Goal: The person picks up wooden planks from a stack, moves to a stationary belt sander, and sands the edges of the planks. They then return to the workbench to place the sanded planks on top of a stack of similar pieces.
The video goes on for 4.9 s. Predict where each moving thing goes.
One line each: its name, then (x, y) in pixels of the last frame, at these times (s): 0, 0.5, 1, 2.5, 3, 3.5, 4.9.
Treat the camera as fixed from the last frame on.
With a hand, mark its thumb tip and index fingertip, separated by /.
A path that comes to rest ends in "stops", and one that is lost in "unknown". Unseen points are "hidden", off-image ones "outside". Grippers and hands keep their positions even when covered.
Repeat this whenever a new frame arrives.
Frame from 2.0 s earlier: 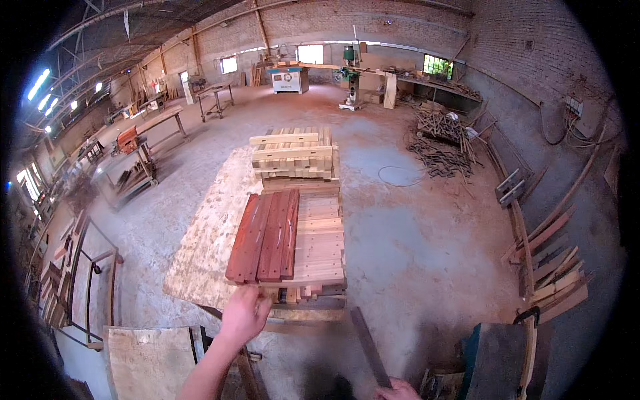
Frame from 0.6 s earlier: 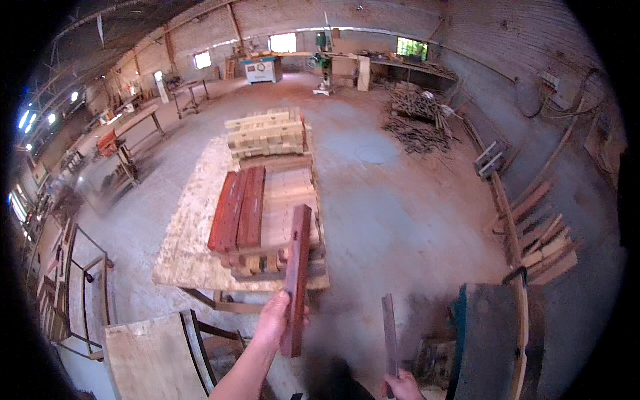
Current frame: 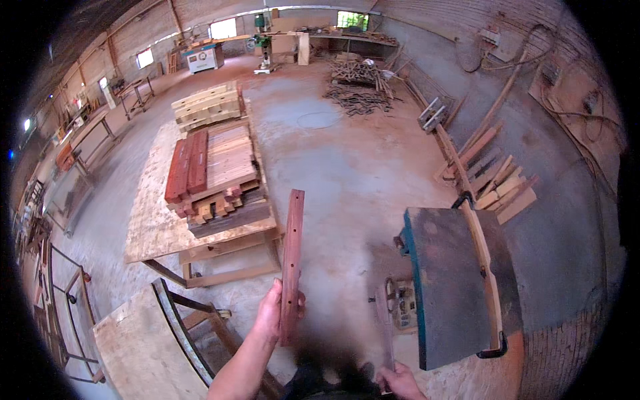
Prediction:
dark wooden push stick: (385, 330) (473, 366) (494, 389) (484, 361) (484, 340) (482, 318) (429, 344)
reddish wooden plank with holes: (292, 266) (442, 323) (485, 326) (474, 294) (472, 269) (469, 249) (311, 328)
left hand: (275, 278)/(297, 276) (431, 328)/(432, 322) (480, 333)/(477, 322) (468, 301)/(460, 296) (467, 276)/(459, 275) (465, 255)/(458, 255) (323, 362)/(318, 340)
right hand: (382, 367)/(380, 370) (465, 394)/(463, 394) outside (487, 383)/(485, 377) (485, 361)/(484, 354) (482, 339)/(482, 332) (445, 370)/(441, 365)

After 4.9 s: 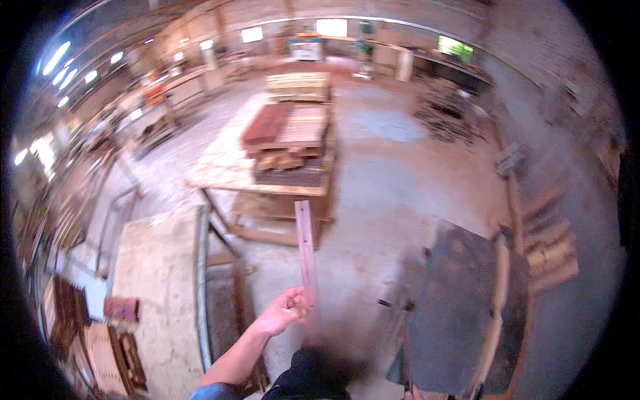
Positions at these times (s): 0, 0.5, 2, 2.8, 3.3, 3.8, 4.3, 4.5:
dark wooden push stick: (408, 358) (312, 289) (240, 270) (251, 273) (244, 246) (240, 239) (274, 255) (278, 248)
reddish wooden plank with holes: (307, 268) (168, 273) (121, 288) stops
left hand: (303, 313)/(310, 291) (183, 285)/(187, 286) (178, 305)/(189, 307) (227, 296)/(237, 294) (230, 300)/(239, 299) (219, 290)/(233, 281) (200, 308)/(212, 311) (199, 305)/(212, 310)
right hand: (408, 392)/(407, 387) (335, 325)/(343, 318) (249, 290)/(257, 296) (272, 314)/(281, 309) (253, 285)/(264, 286) (252, 276)/(259, 280) (288, 293)/(288, 296) (289, 283)/(289, 284)

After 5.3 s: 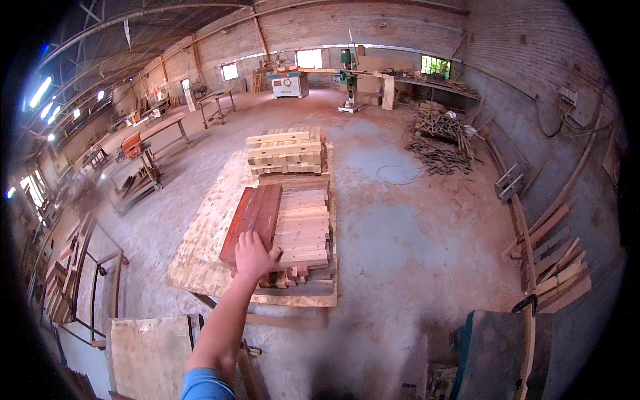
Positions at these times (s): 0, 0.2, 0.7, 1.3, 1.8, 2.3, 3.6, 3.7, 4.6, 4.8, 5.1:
dark wooden push stick: (422, 368) (425, 370) (410, 379) outside hidden hidden hidden hidden outside outside outside
reddish wooden plank with holes: (270, 222) (270, 220) (283, 230) (334, 296) outside outside outside outside (506, 378) (507, 372) (509, 358)
left hand: (274, 248)/(254, 234) (272, 247)/(255, 231) (279, 246)/(281, 248) (313, 314)/(333, 326) outside outside outside outside (504, 383)/(502, 377) (506, 376)/(503, 372) (508, 363)/(505, 358)

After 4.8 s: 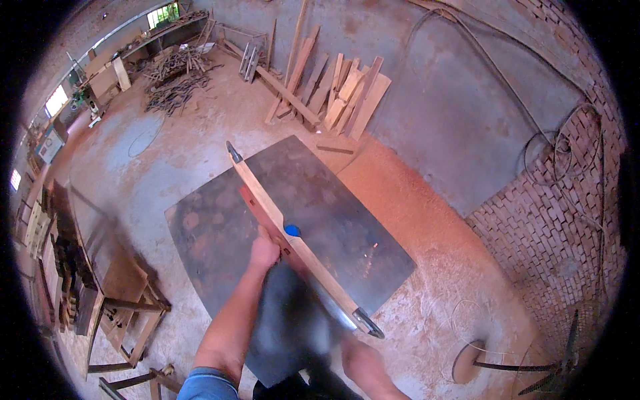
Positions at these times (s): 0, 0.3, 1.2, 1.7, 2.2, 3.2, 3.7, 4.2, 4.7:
dark wooden push stick: (327, 308) (319, 300) (287, 301) (283, 325) (216, 346) (140, 356) (140, 355) hidden hidden
reddish wooden plank with holes: (272, 231) (262, 216) (235, 196) (149, 314) outside hidden hidden hidden hidden
left hand: (276, 236)/(269, 234) (266, 221)/(259, 220) (240, 214)/(244, 211) (177, 346)/(174, 335) outside unknown
right hand: (344, 349)/(345, 335) (329, 333)/(331, 321) (306, 336)/(308, 324) (308, 360)/(313, 353) (250, 368)/(254, 361) (143, 356)/(148, 348) (142, 354)/(147, 345) (138, 359)/(143, 351) unknown

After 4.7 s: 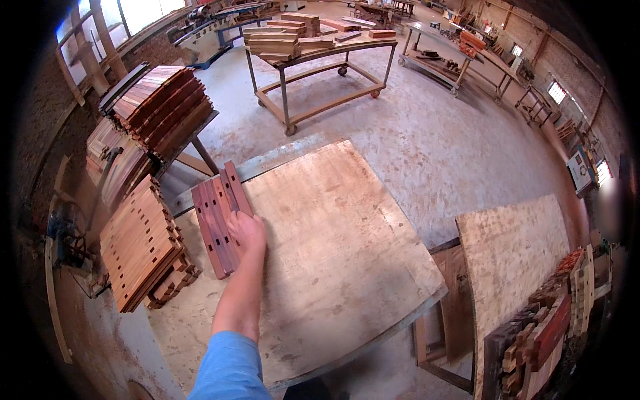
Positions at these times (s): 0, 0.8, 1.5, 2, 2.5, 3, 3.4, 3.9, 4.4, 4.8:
left hand: (253, 218)/(242, 215) (239, 283)/(219, 264) (248, 265)/(227, 250) (247, 263)/(228, 249) (246, 264)/(228, 250) (244, 264)/(227, 248) (288, 301)/(272, 285) (463, 367)/(477, 352) (532, 356)/(532, 351) (537, 350)/(536, 345)

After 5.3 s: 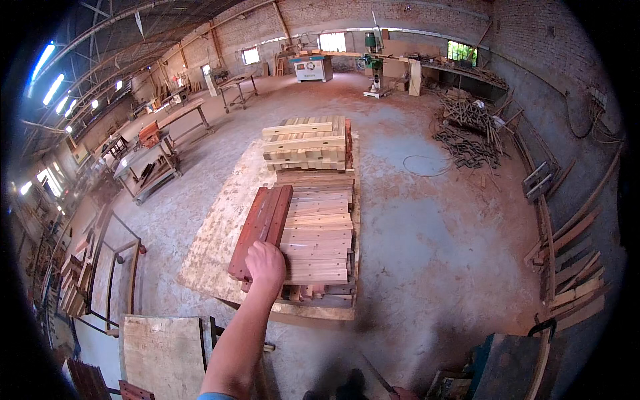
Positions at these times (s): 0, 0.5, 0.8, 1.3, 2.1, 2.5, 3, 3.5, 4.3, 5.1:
dark wooden push stick: (377, 373) (386, 366) (393, 386) outside hidden hidden hidden hidden hidden hidden
reddish wooden plank with holes: (278, 222) (280, 255) (289, 294) (325, 373) hidden outside outside outside outside (513, 384)
left hand: (269, 251)/(264, 252) (276, 274)/(279, 271) (279, 333)/(291, 316) outside/(327, 386) unknown
right hand: (390, 393)/(391, 387) (397, 388)/(399, 382) outside outside unknown

